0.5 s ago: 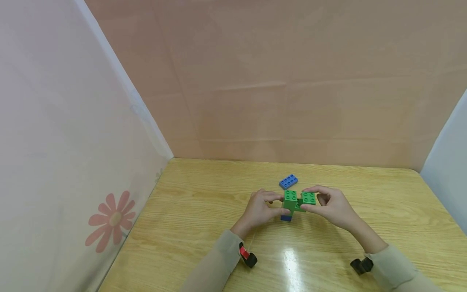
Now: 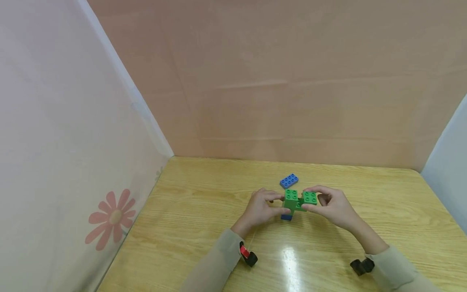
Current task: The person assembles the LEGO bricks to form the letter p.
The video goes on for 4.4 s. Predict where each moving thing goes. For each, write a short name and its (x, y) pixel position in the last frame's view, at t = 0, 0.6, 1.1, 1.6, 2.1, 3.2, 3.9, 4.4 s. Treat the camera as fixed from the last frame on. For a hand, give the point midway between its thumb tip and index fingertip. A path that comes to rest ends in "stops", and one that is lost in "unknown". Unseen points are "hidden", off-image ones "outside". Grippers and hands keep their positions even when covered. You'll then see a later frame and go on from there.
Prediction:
long blue LEGO brick: (289, 181) (289, 181) (289, 181) (289, 181) (289, 181) (292, 174) (296, 171) (295, 177)
right hand: (310, 202) (317, 183) (310, 174) (302, 178) (297, 181) (301, 176) (306, 174) (307, 180)

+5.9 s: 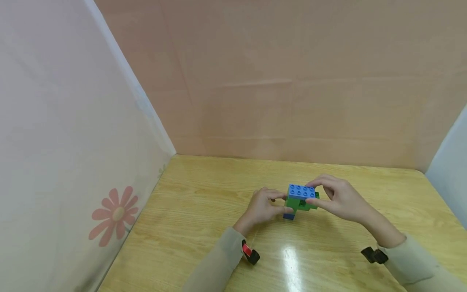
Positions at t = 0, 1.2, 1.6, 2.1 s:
right hand: (313, 197) (311, 198) (312, 197) (323, 201)

